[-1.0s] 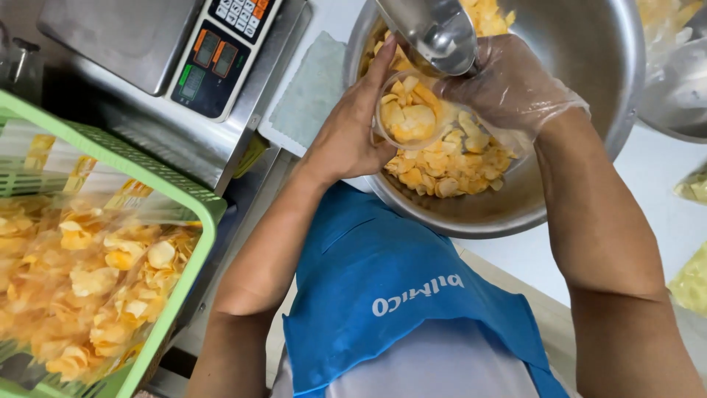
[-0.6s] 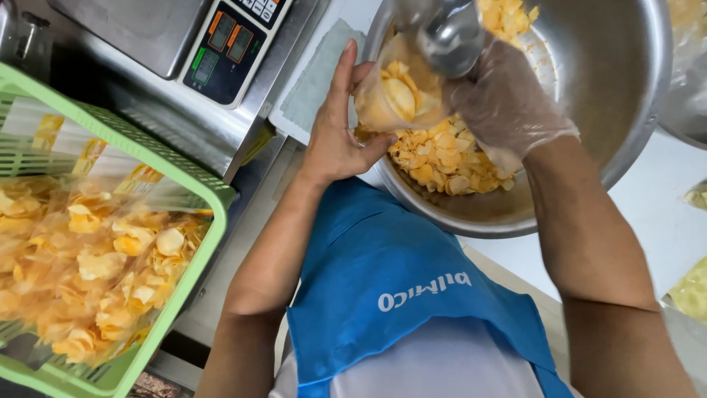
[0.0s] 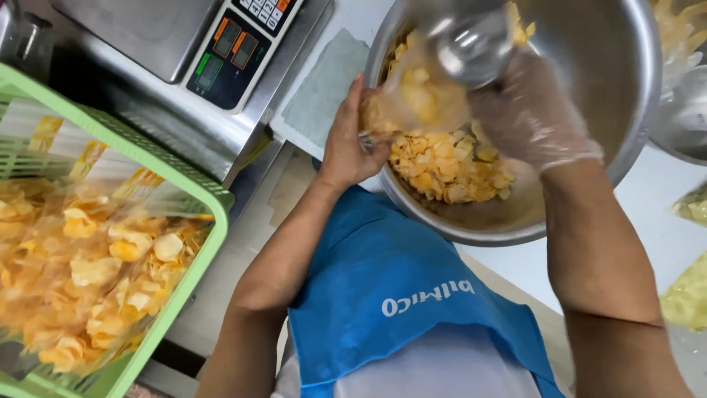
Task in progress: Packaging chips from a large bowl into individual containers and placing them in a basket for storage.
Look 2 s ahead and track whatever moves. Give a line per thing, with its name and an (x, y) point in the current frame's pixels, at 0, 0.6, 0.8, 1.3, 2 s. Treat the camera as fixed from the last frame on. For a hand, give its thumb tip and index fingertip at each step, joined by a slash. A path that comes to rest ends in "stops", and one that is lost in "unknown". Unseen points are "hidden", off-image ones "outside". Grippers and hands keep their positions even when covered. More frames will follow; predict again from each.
metal scoop: (466, 39) (445, 51) (428, 47) (476, 27) (635, 144)
translucent plastic funnel cup: (422, 94) (408, 111) (406, 109) (416, 91) (577, 140)
small clear bag of chips: (378, 115) (364, 115) (360, 114) (361, 113) outside
left hand: (392, 138)/(358, 77) (392, 141)/(338, 76) (389, 143)/(335, 75) (383, 138)/(344, 68) outside
right hand: (473, 85)/(465, 96) (460, 91)/(458, 113) (459, 92)/(450, 105) (476, 82)/(477, 97) (591, 167)/(589, 180)

